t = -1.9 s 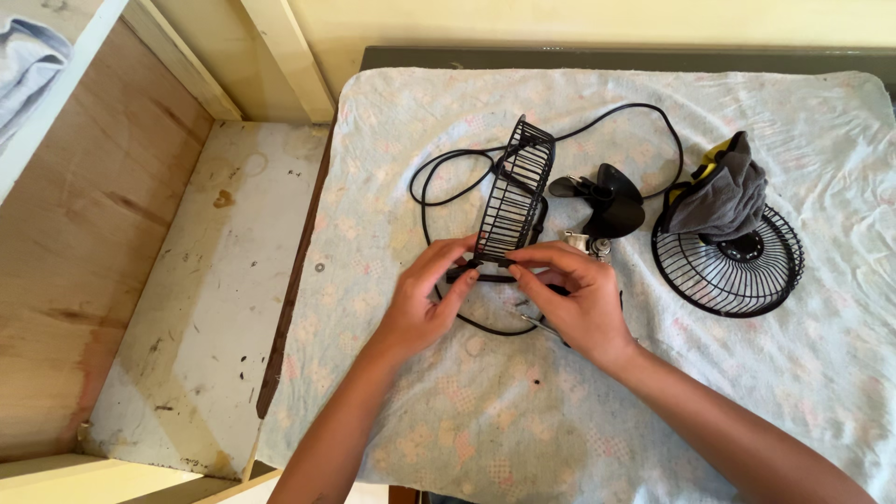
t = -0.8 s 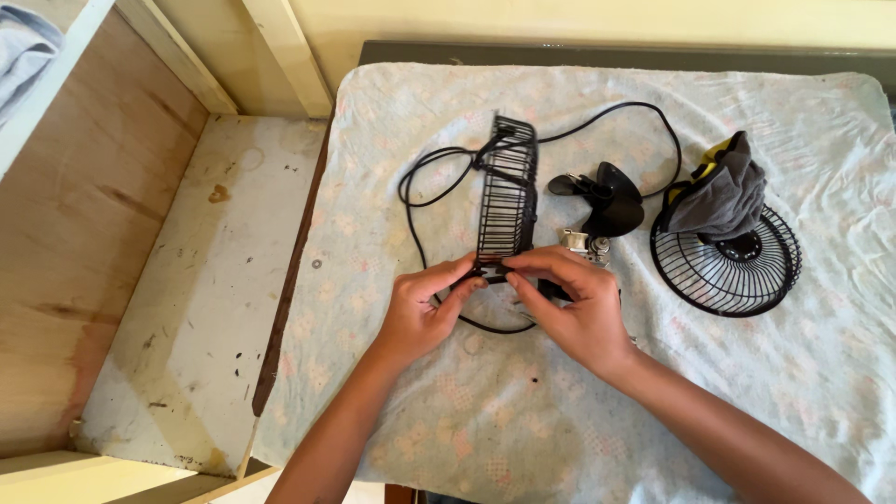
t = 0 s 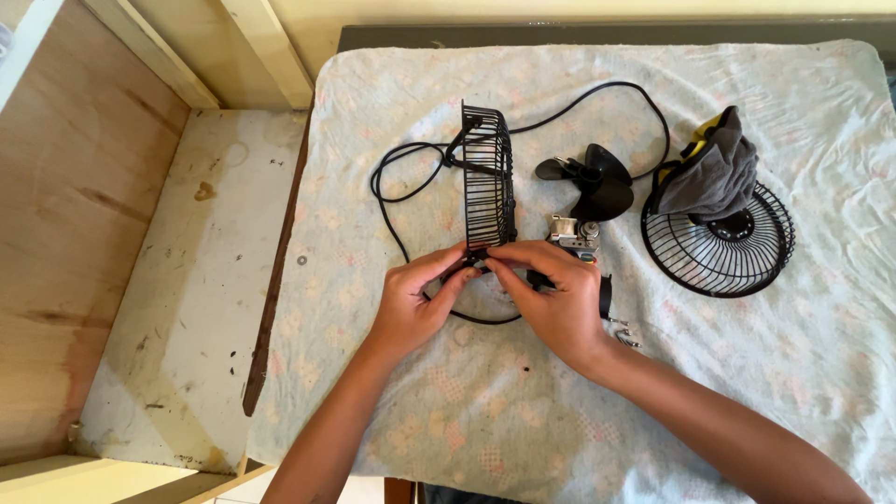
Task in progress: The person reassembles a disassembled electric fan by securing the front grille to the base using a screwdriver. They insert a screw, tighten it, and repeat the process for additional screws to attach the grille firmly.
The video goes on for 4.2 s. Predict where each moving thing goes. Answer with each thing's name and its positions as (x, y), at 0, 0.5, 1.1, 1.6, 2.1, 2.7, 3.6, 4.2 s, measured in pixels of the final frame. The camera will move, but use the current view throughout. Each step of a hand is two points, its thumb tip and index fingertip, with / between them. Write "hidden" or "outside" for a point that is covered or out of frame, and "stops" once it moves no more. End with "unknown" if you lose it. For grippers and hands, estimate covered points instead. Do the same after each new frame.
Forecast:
right hand: (497, 266)/(497, 248) (496, 264)/(495, 246) (496, 266)/(496, 248) (494, 267)/(498, 249) (493, 266)/(493, 253) (488, 262)/(517, 218) (490, 255)/(511, 216) (485, 256)/(508, 223)

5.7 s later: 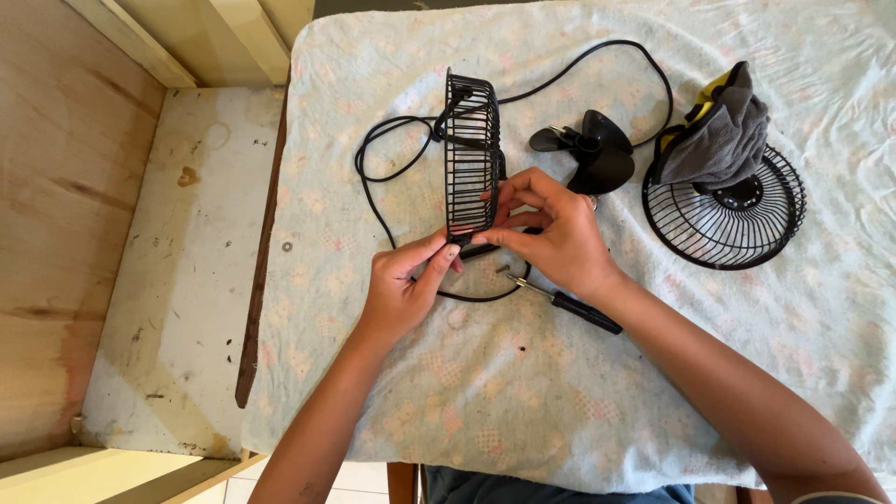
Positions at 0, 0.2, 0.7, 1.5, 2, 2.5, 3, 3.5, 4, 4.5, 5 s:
small metal washer: (287, 246) (287, 246) (287, 246) (288, 254) (289, 259) (423, 273) (465, 276) (482, 245) stops
left hand: (454, 250)/(459, 224) (452, 250)/(459, 225) (452, 252)/(458, 229) (295, 218)/(288, 218) (292, 261)/(284, 258) (409, 276)/(410, 265) (451, 284)/(450, 274) (449, 249)/(447, 230) stops
right hand: (485, 232)/(503, 202) (484, 234)/(501, 203) (482, 231)/(499, 203) (495, 243)/(504, 200) (511, 235)/(511, 214) (486, 274)/(485, 258) (479, 283)/(470, 269) (492, 254)/(489, 239) stops

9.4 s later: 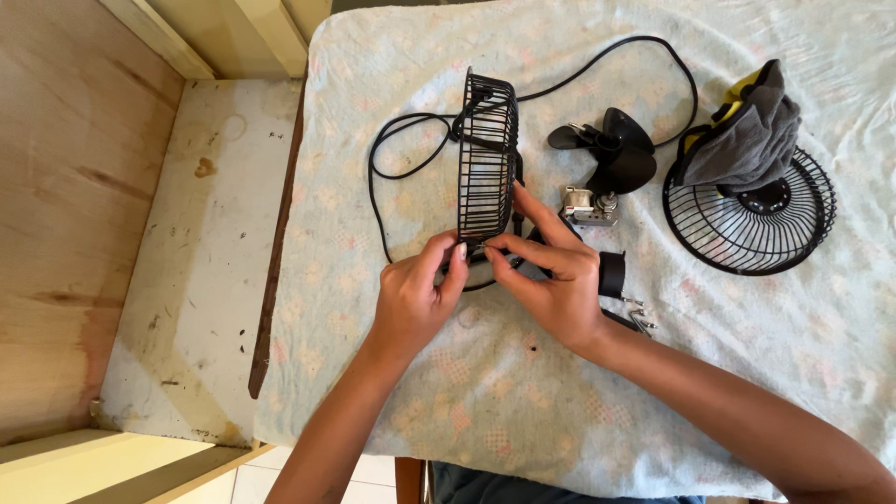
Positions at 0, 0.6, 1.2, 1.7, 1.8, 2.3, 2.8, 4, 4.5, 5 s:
left hand: (462, 247)/(460, 234) (463, 247)/(462, 231) (468, 247)/(465, 233) (482, 256)/(475, 242) (482, 257)/(478, 242) (483, 268)/(479, 249) (492, 262)/(484, 242) (489, 258)/(484, 241) stops
right hand: (494, 255)/(493, 230) (493, 253)/(493, 229) (496, 256)/(498, 238) (495, 277)/(505, 246) (495, 278)/(509, 246) (488, 275)/(511, 247) (497, 270)/(514, 242) (497, 270)/(511, 250) stops

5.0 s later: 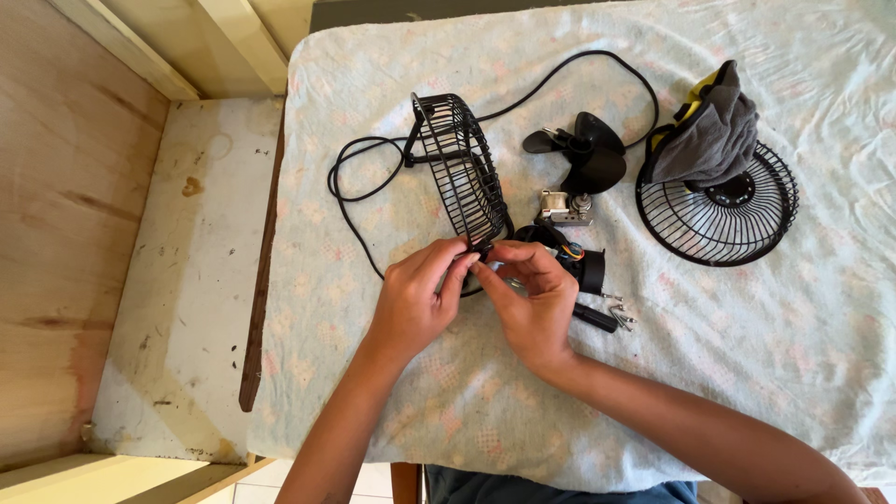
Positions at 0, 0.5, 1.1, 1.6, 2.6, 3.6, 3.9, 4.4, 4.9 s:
right hand: (479, 269)/(493, 255) (480, 270)/(493, 255) (478, 271)/(490, 254) (480, 269)/(490, 252) (476, 276)/(488, 248) (647, 331)/(643, 310) (633, 305)/(624, 284) (600, 332)/(606, 301) (560, 308)/(533, 276)

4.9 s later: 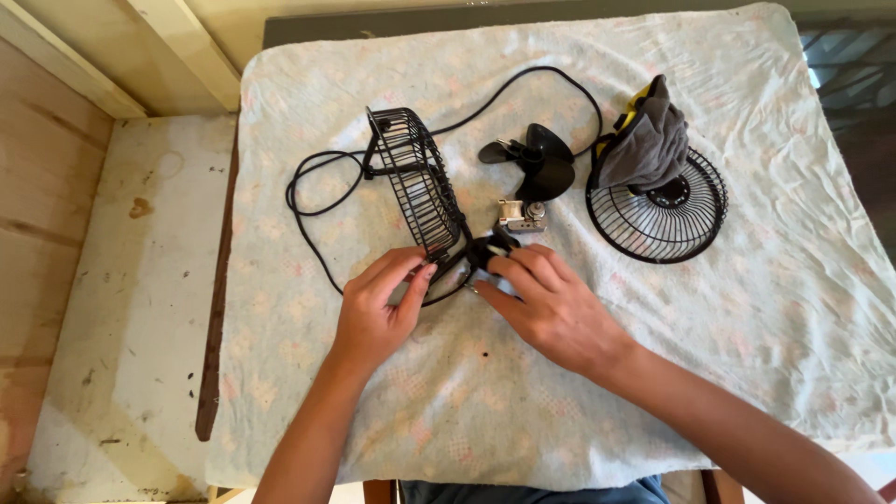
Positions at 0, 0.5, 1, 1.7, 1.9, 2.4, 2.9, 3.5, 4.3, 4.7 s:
right hand: (511, 309)/(485, 280) (487, 279)/(458, 267) (481, 280)/(461, 271) (463, 298)/(457, 285) (464, 290)/(458, 278) (460, 285)/(458, 269) (454, 275)/(455, 259) (456, 272)/(460, 250) (456, 273)/(461, 228) (461, 271)/(456, 251)

